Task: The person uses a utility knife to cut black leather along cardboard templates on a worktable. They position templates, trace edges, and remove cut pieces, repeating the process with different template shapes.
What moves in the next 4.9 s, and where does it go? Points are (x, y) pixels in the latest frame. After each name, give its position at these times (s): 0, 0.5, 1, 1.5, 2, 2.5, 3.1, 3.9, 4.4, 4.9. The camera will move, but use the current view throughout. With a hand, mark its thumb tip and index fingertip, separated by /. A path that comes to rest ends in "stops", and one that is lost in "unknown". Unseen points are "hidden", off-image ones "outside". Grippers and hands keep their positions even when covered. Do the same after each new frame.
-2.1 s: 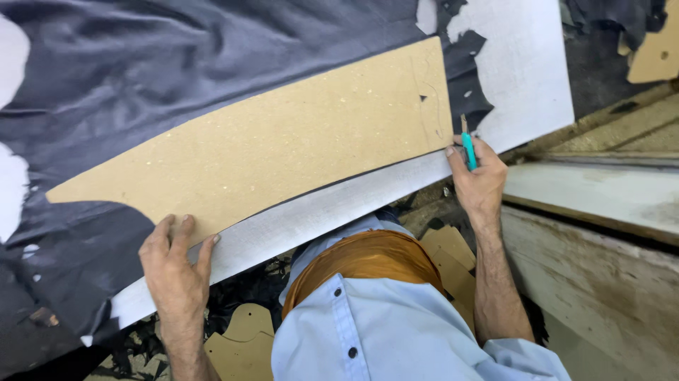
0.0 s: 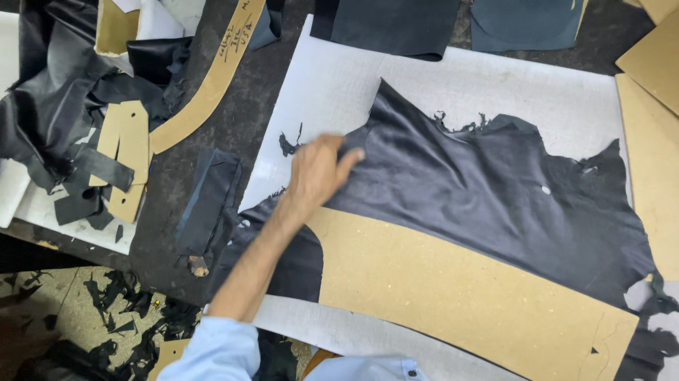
long cardboard sleeve template: (467, 296) (467, 296) (467, 296) (464, 302) (468, 315) outside outside (494, 310) (459, 305) (448, 294)
teal utility knife: hidden hidden hidden outside outside outside outside (591, 275) (611, 370) outside
cut black leather panel: (382, 23) (395, 18) (464, 97) (524, 201) stops
left hand: (360, 153)/(342, 136) (385, 21)/outside (612, 181)/(633, 170) (492, 274)/(501, 237) (413, 336)/(396, 278) outside/(449, 329) outside (318, 317)/(327, 296) (299, 296)/(293, 271) (288, 272)/(285, 251)

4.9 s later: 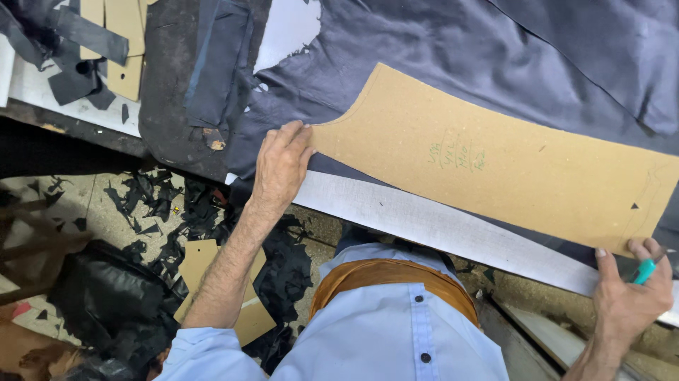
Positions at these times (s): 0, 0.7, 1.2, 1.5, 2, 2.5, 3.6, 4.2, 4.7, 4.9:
long cardboard sleeve template: (488, 164) (479, 163) (469, 216) (607, 148) (460, 152) (424, 142) (454, 157) (447, 152) (414, 152) (402, 143)
teal utility knife: (645, 270) (561, 159) (599, 237) (677, 262) (529, 234) (542, 261) (610, 255) (601, 263) (588, 265) outside
left hand: (310, 150)/(307, 126) (311, 161)/(309, 135) (378, 217)/(353, 171) (404, 238)/(382, 192) (305, 158)/(305, 137) (280, 149)/(257, 129) (401, 227)/(392, 215) (299, 171)/(289, 152) (282, 168)/(271, 158) (270, 168)/(259, 158)
right hand: (599, 259)/(623, 255) (520, 189)/(580, 135) (555, 252)/(565, 242) (625, 226)/(625, 219) (507, 205)/(506, 224) (523, 243)/(524, 244) (580, 249)/(589, 252) (567, 258)/(575, 249) (564, 252)/(574, 246) (667, 227)/outside

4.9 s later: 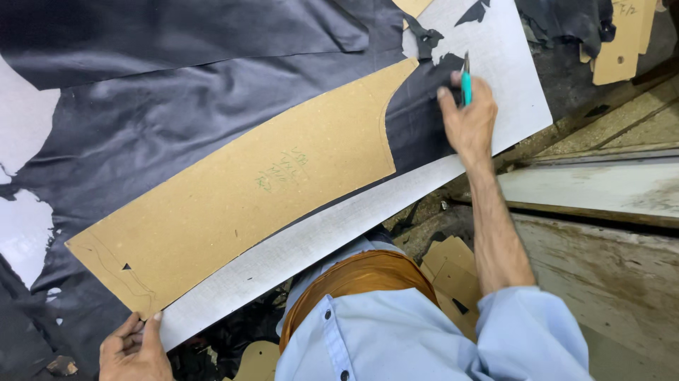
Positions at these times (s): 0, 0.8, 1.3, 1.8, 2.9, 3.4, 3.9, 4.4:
long cardboard sleeve template: (255, 185) (252, 192) (253, 191) (265, 182) (278, 175) (278, 173) (268, 184) (267, 178)
teal utility knife: (467, 85) (422, 127) (414, 179) (419, 178) (441, 163) (444, 160) (436, 166) (428, 169)
left hand: (157, 319)/(138, 323) (153, 321)/(136, 322) (154, 320)/(137, 320) (159, 315)/(143, 316) (162, 312)/(148, 307) (162, 308)/(149, 303) (152, 308)/(144, 306) (149, 312)/(145, 312)
right hand: (441, 92)/(454, 77) (409, 122)/(411, 120) (398, 177)/(400, 170) (406, 175)/(406, 167) (416, 170)/(414, 162) (422, 173)/(420, 164) (412, 170)/(412, 164) (409, 172)/(407, 165)

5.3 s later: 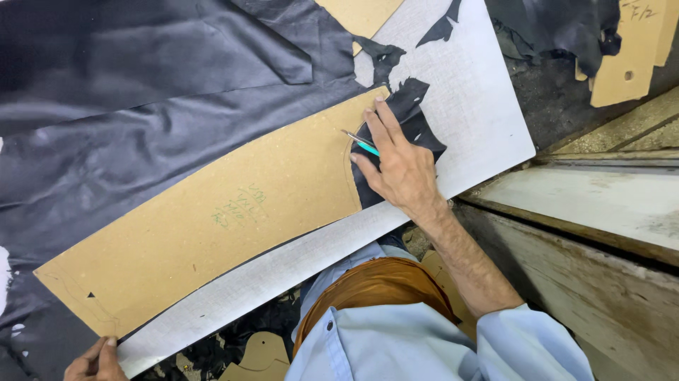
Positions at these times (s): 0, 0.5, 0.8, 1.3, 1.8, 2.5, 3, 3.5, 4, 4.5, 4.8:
long cardboard sleeve template: (217, 217) (220, 217) (222, 216) (222, 216) (226, 222) (196, 230) (184, 239) (203, 226) (206, 216) stops
teal utility knife: (364, 145) (365, 146) (366, 146) (367, 148) (382, 157) (398, 196) (398, 196) (396, 203) (434, 129) (393, 95) (394, 97)
left hand: (109, 337)/(106, 336) (105, 342)/(101, 343) (109, 348)/(100, 346) (111, 353)/(108, 349) (117, 346)/(104, 344) (121, 335)/(113, 331) (121, 336)/(114, 332) (120, 341)/(109, 341) (343, 190)/(332, 160) (358, 138)/(377, 94) (360, 135)/(378, 92)
right hand: (359, 159)/(374, 115) (354, 164)/(374, 110) (354, 164)/(374, 111) (357, 163)/(376, 111) (366, 169)/(374, 125) (378, 202)/(373, 192) (375, 202)/(373, 191) (378, 205)/(379, 189) (426, 133)/(433, 115) (397, 111)/(400, 87) (401, 115)/(402, 95)

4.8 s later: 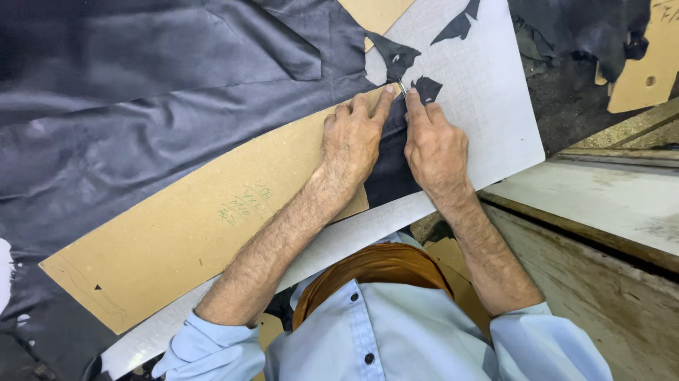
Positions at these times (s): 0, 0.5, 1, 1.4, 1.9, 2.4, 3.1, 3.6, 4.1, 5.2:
teal utility knife: (405, 95) (410, 105) (378, 148) (358, 173) (364, 194) (376, 203) (425, 206) (192, 293) hidden (481, 184)
left hand: (367, 131)/(388, 88) (375, 120)/(396, 84) (377, 132)/(404, 85) (372, 143)/(405, 84) (379, 122)/(410, 82) (377, 125)/(408, 79) (328, 142)/(345, 116) (132, 266)/(150, 230) (167, 248)/(184, 207) (135, 300)/(154, 244)
right hand: (412, 114)/(414, 93) (413, 126)/(420, 106) (385, 123)/(402, 109) (363, 143)/(378, 125) (359, 180)/(371, 156) (375, 218)/(379, 195) (426, 216)/(429, 201) (217, 286)/(193, 285) (150, 337)/(121, 329) (430, 200)/(415, 189)

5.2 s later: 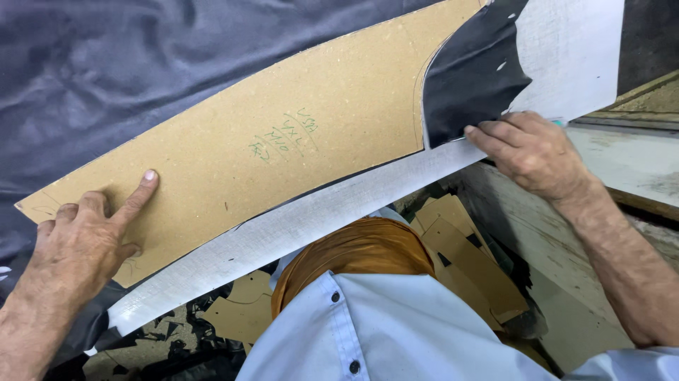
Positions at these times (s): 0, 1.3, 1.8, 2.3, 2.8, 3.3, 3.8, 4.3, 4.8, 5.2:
teal utility knife: (554, 124) (33, 189) (136, 140) (379, 28) outside (468, 121) (110, 256) (145, 289) (174, 318) (263, 298)
left hand: (139, 251)/(156, 187) (224, 203)/(139, 175) (203, 224)/(110, 193) (191, 238)/(98, 202) (179, 239)/(88, 205) (188, 222)/(95, 189) (145, 154)/(177, 125) (178, 137)/(206, 102) (183, 129)/(201, 105) (180, 222)/(116, 159)
right hand: (485, 143)/(471, 130) (54, 183)/(32, 178) (177, 145)/(134, 130) (407, 36)/(388, 18) outside (463, 132)/(471, 119) (112, 261)/(97, 244) (116, 218)/(120, 215) (182, 327)/(174, 314) (241, 292)/(263, 266)

